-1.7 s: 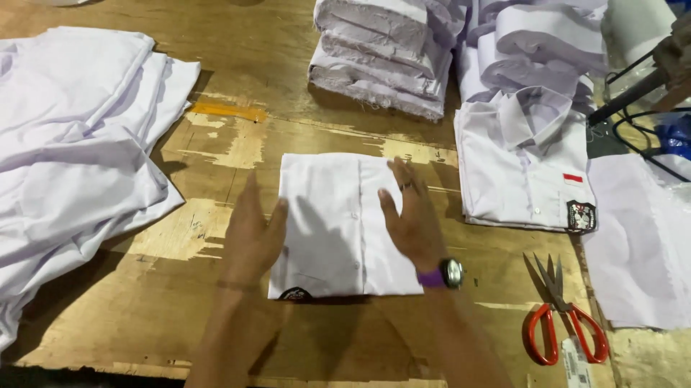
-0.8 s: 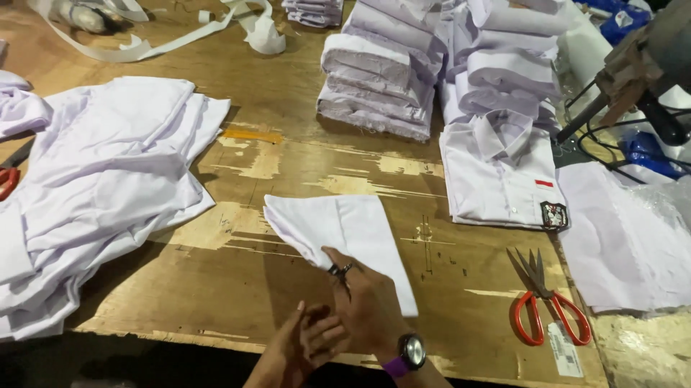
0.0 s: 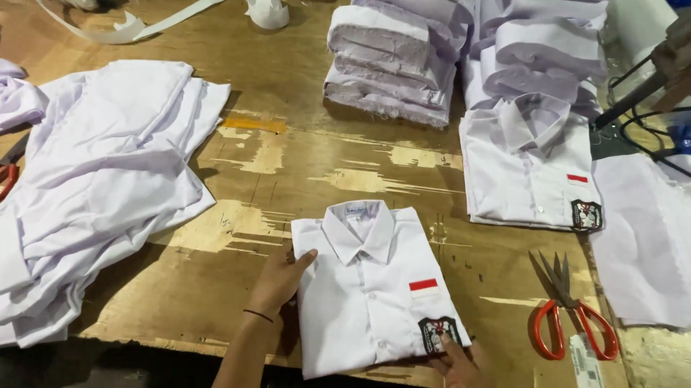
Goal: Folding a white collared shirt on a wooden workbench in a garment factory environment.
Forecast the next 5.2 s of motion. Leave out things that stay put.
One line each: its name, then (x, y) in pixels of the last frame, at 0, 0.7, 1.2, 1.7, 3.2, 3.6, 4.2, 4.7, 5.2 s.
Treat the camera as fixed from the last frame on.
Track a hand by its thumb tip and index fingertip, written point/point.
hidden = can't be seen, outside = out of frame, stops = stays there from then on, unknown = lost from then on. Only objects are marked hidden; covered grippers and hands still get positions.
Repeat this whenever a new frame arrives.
folded white collared shirt: (373, 293) (361, 279) (353, 276) (356, 274) (353, 272) (356, 271) stops
left hand: (314, 251)/(315, 252) (318, 213)/(291, 184) (415, 316)/(410, 275) (379, 213)/(373, 215) (314, 203)/(312, 202) (313, 197)/(315, 200) (330, 196)/(334, 197) (318, 194)/(320, 190) (311, 203)/(307, 194)
right hand: (443, 337)/(456, 325) (413, 212)/(417, 219) (403, 205)/(411, 209) (404, 207)/(410, 215) (382, 196)/(385, 198) (342, 203)/(347, 218) (350, 197)/(349, 212) (340, 198)/(336, 180) (344, 201)/(340, 177)

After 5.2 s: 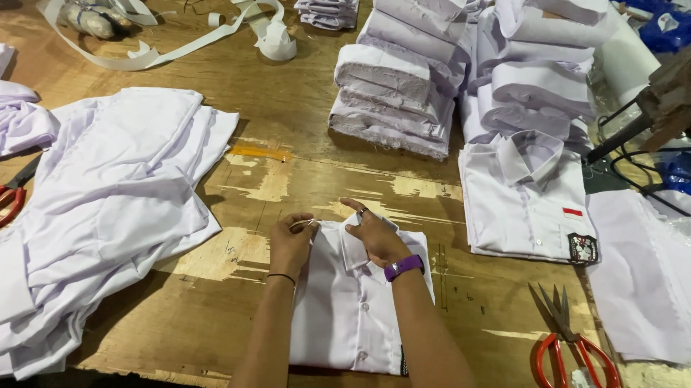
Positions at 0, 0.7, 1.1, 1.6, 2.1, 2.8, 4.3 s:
folded white collared shirt: (362, 296) (358, 291) (355, 290) (358, 291) (364, 294) (364, 281) (361, 308)
left hand: (317, 227)/(313, 218) (374, 344)/(374, 305) (373, 338)/(383, 316) (375, 346)/(377, 309) (318, 219)/(311, 222) (317, 211)/(307, 214) (414, 382)/(405, 336)
right hand: (349, 225)/(345, 201) (324, 226)/(327, 230) (321, 218)/(330, 225) (378, 198)/(379, 197) (425, 235)/(424, 253) (427, 227)/(430, 241) (367, 287)/(375, 251)

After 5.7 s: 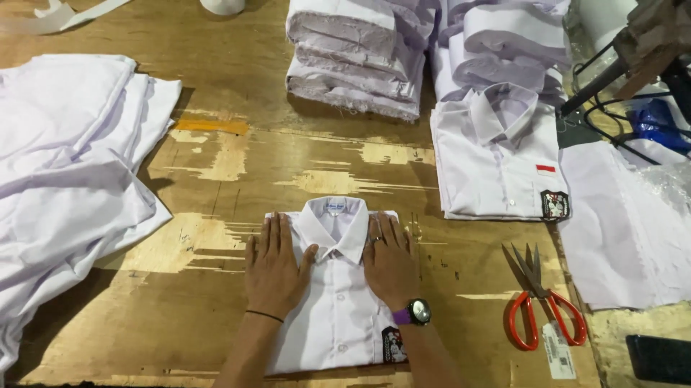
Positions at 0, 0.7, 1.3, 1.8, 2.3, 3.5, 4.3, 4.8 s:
left hand: (317, 246)/(285, 219) (268, 307)/(257, 315) (294, 312)/(287, 277) (295, 265)/(298, 262) (342, 252)/(317, 220) (315, 358)/(330, 324) outside/(360, 333) outside/(369, 349)
right hand: (368, 244)/(371, 219) (402, 285)/(412, 276) (390, 299)/(400, 272) (378, 258)/(373, 261) (344, 255)/(355, 222) (364, 355)/(348, 312) (352, 304)/(343, 281) (309, 261)/(300, 230)

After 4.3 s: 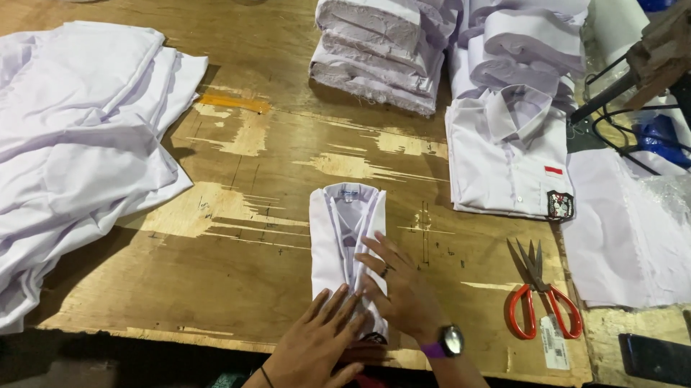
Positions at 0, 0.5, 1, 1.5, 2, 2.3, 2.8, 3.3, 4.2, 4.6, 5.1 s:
left hand: (366, 366)/(367, 308) (365, 368)/(375, 324) (360, 329)/(379, 311) (382, 326)/(394, 307) (393, 340)/(396, 315) (398, 347)/(404, 327) (349, 238)/(331, 203) (353, 234)/(339, 205) (319, 310)/(309, 255) (296, 316)/(284, 273) (333, 264)/(320, 229)
right hand: (363, 278)/(355, 257) (321, 238)/(314, 208) (318, 236)/(313, 200) (318, 236)/(313, 200) (317, 236)/(311, 200) (316, 234)/(313, 197) (365, 223)/(381, 197) (355, 233)/(363, 204) (389, 297)/(408, 255) (405, 296)/(435, 266) (376, 258)/(390, 230)

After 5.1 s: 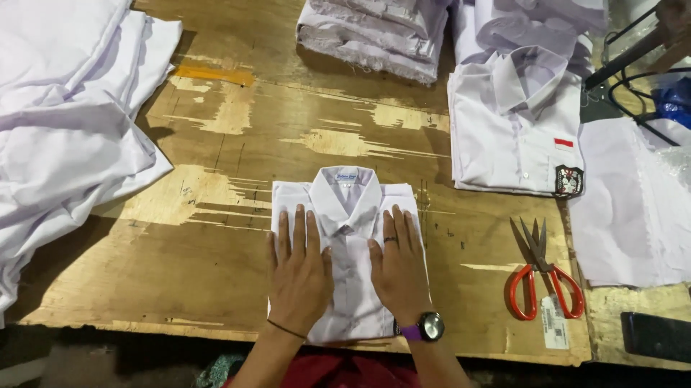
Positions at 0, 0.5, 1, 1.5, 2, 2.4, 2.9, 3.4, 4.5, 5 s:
folded white collared shirt: (348, 259) (345, 258) (347, 258) (349, 260) (350, 267) (351, 269) (350, 255) (409, 151) (356, 221) (357, 223)
left hand: (326, 249)/(311, 213) (322, 214)/(303, 184) (285, 225)/(251, 190) (267, 282)/(257, 258) (297, 315)/(293, 282) (291, 301)/(266, 263) (306, 209)/(293, 197) (285, 171)/(295, 155) (302, 293)/(317, 267) (278, 283)/(309, 262)
right hand: (371, 242)/(387, 212) (379, 205)/(390, 189) (416, 213)/(420, 193) (416, 276)/(411, 280) (411, 289)/(414, 263) (419, 278)/(413, 277) (412, 224)/(417, 222) (496, 192)/(498, 185) (399, 297)/(391, 270) (417, 294)/(410, 266)

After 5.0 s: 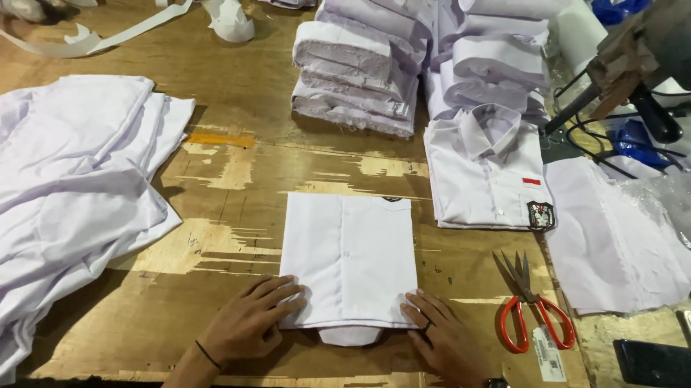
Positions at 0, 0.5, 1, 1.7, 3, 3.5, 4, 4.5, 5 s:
folded white collared shirt: (348, 264) (349, 259) (349, 259) (387, 302) (359, 312) (359, 310) (360, 299) (350, 312) (354, 309)
left hand: (275, 326)/(304, 303) (293, 327)/(311, 298) (302, 317)/(319, 300) (277, 304)/(294, 254) (292, 332)/(293, 318) (312, 347)/(297, 305) (312, 324)/(299, 289) (295, 302)/(291, 286) (302, 296)/(301, 292)
right hand: (409, 332)/(401, 303) (417, 315)/(403, 300) (414, 316)/(404, 296) (496, 279)/(516, 257) (414, 327)/(432, 298) unknown

